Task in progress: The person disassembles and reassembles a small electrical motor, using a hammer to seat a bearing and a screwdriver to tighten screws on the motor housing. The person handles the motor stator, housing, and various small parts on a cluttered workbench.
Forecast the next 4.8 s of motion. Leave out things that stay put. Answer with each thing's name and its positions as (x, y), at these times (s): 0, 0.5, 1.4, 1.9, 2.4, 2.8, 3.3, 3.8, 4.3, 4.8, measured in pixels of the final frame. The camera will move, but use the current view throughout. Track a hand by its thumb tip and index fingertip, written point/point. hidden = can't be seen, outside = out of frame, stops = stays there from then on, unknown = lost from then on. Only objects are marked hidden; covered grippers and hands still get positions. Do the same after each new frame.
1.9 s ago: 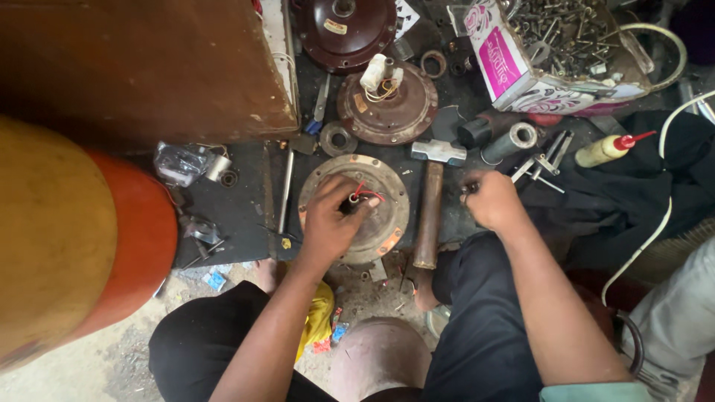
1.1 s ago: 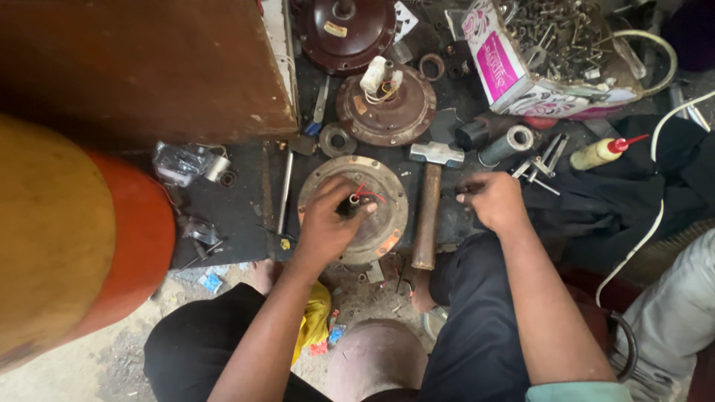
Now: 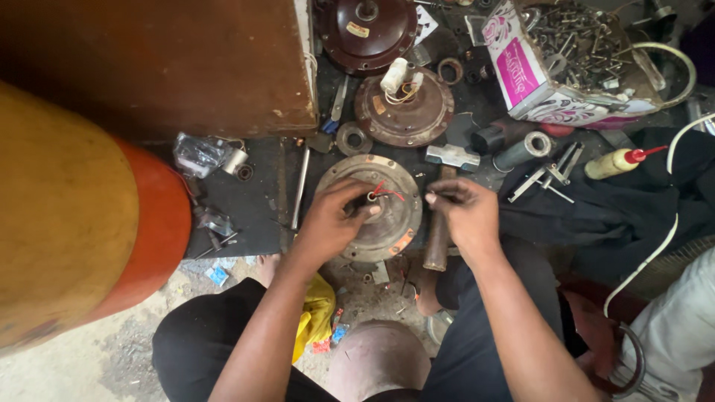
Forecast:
right hand: (428, 199)/(430, 189) (426, 198)/(420, 188) (422, 200)/(415, 190) (425, 202)/(424, 193) (423, 203)/(423, 195) (423, 228)/(430, 219) (419, 253)/(427, 250) (405, 237)/(418, 226) (420, 250)/(412, 228) (412, 240)/(417, 230)

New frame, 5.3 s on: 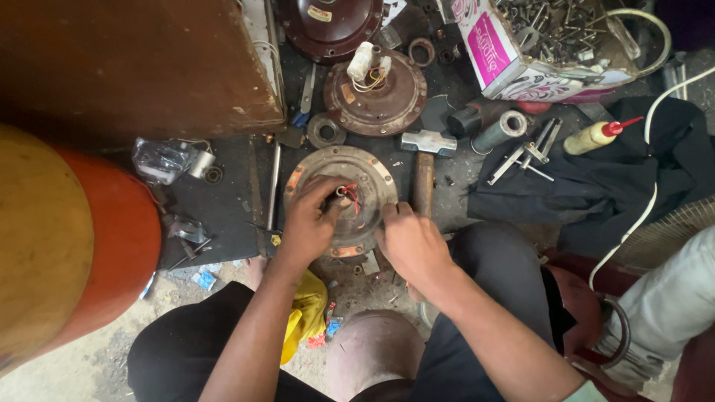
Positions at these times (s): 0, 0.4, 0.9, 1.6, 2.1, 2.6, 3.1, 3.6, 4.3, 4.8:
small metal screw: hidden hidden (433, 152) (398, 201) (378, 198) (377, 205) (375, 214) hidden hidden (397, 193)
left hand: (342, 204)/(348, 183) (344, 202)/(346, 182) (343, 204)/(346, 183) (363, 210)/(369, 185) (373, 211)/(374, 203) (371, 214)/(367, 207) (368, 225)/(371, 208) (380, 220)/(377, 174) (339, 208)/(353, 181) (355, 205)/(329, 193)
right hand: (379, 231)/(390, 216) (418, 179)/(412, 180) (447, 159)/(436, 150) (408, 203)/(401, 198) (393, 201)/(386, 196) (387, 209)/(388, 202) (384, 214)/(385, 211) (400, 193)/(397, 184) (442, 179)/(438, 172) (400, 198)/(403, 191)

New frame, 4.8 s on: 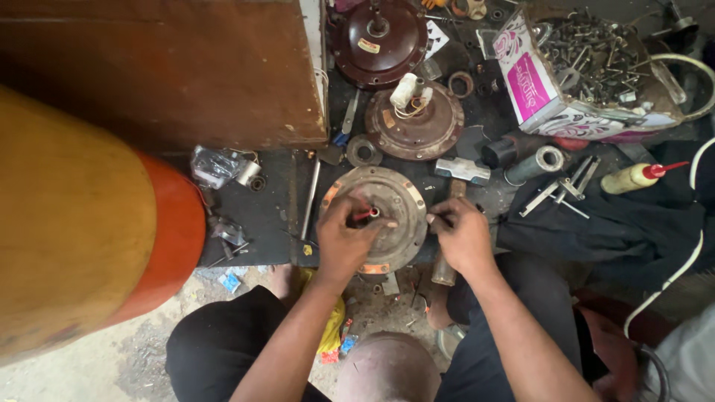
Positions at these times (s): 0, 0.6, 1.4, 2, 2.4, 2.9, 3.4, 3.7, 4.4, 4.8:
grey round motor housing with red wires: (373, 219) (377, 219) (265, 207) (258, 204) stops
glossy maroon motor housing with sticker: (379, 40) (379, 40) (379, 40) (379, 40) (379, 40) (379, 40) (379, 40) (375, 32) outside (405, 223)
small metal screw: (428, 213) (424, 215) (426, 200) (427, 188) (398, 212) (393, 210) hidden hidden hidden hidden
left hand: (388, 221)/(365, 207) (388, 215)/(348, 175) (271, 203)/(209, 185) (276, 188)/(250, 168) (398, 221)/(394, 206) (390, 214)/(390, 204) (351, 185)/(355, 177) (337, 166)/(343, 160) (320, 154)/(322, 149) (310, 162)/(306, 155)
right hand: (431, 218)/(434, 212) (427, 218)/(430, 212) (435, 216)/(435, 210) (432, 202)/(430, 188) (403, 220)/(404, 208) (399, 223)/(397, 209) (395, 105)/(400, 81) outside outside (413, 194)/(406, 173)

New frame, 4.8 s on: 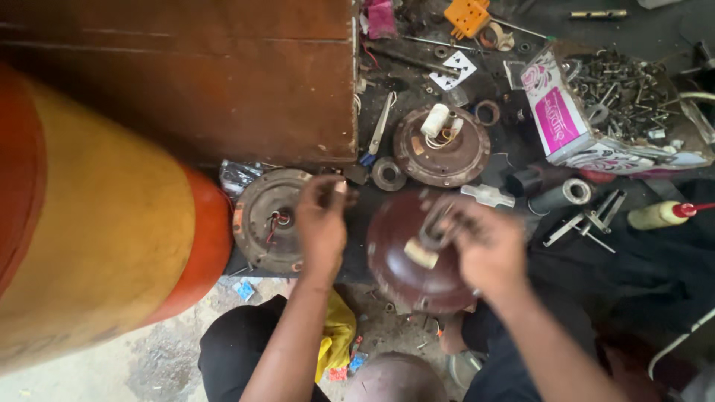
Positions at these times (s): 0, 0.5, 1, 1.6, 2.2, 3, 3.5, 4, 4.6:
glossy maroon motor housing with sticker: (430, 248) (394, 250) (397, 248) (395, 251) (398, 250) stops
left hand: (343, 185)/(340, 178) (363, 213)/(364, 200) (365, 214)/(365, 205) (362, 214)/(363, 206) (366, 211)/(368, 207) (371, 208)/(375, 202) stops
right hand: (443, 222)/(438, 202) (401, 252)/(391, 235) (383, 247)/(407, 234) (448, 253)/(456, 241) (438, 225)/(428, 212) (436, 223)/(435, 217) (441, 232)/(436, 223) stops

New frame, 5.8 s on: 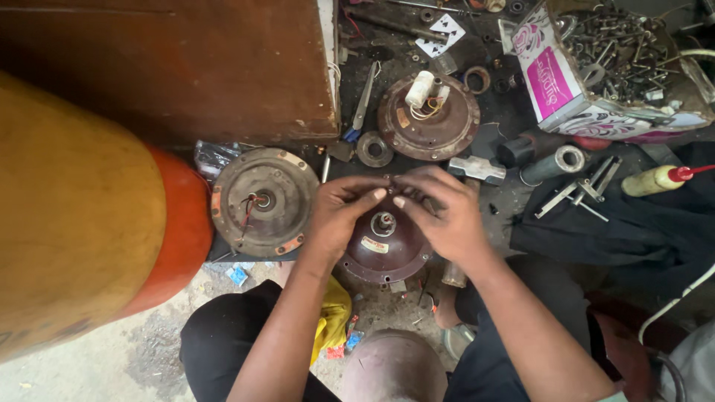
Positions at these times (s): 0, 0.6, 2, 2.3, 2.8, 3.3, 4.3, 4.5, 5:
glossy maroon motor housing with sticker: (383, 229) (383, 229) (388, 227) (390, 225) (390, 225) (391, 224) (385, 225) (384, 226) (381, 247)
small metal screw: (392, 191) (429, 192) (447, 191) (433, 202) (434, 203) (432, 203) hidden hidden hidden
left hand: (381, 197)/(384, 184) (385, 200)/(395, 182) (404, 223)/(375, 178) (406, 221)/(379, 181) (408, 220)/(379, 180) (409, 220)/(379, 178) (404, 220)/(378, 185) (405, 222)/(378, 185) (400, 218)/(382, 192)
right hand: (399, 202)/(400, 180) (443, 192)/(435, 187) (455, 202)/(448, 192) (442, 210)/(433, 197) (441, 209)/(433, 198) (442, 211)/(432, 194) (432, 207)/(437, 199) (429, 209)/(435, 200) (321, 172)/(313, 175)

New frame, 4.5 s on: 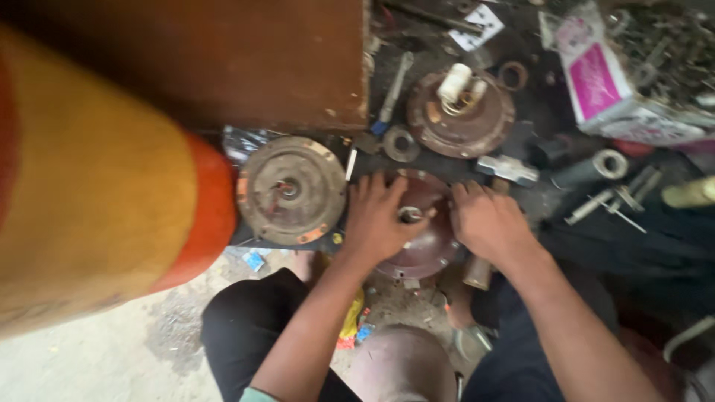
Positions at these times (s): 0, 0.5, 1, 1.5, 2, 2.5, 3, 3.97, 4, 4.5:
glossy maroon motor housing with sticker: (408, 222) (404, 243) (406, 224) (408, 225) (409, 223) (412, 218) (408, 221) (414, 224) stops
left hand: (429, 220)/(403, 180) (424, 215)/(407, 188) (427, 220)/(403, 177) (429, 219)/(405, 179) (429, 218)/(407, 180) (429, 215)/(411, 173) (430, 226)/(396, 173) (448, 239)/(416, 172) stops
right hand: (455, 208)/(461, 198) (350, 164)/(341, 167) (462, 219)/(455, 202) (452, 222)/(455, 201) (451, 206)/(457, 195) (443, 201)/(452, 197) (548, 193)/(552, 187) (479, 238)/(476, 238) (477, 238)/(475, 238) (468, 240)/(467, 239)

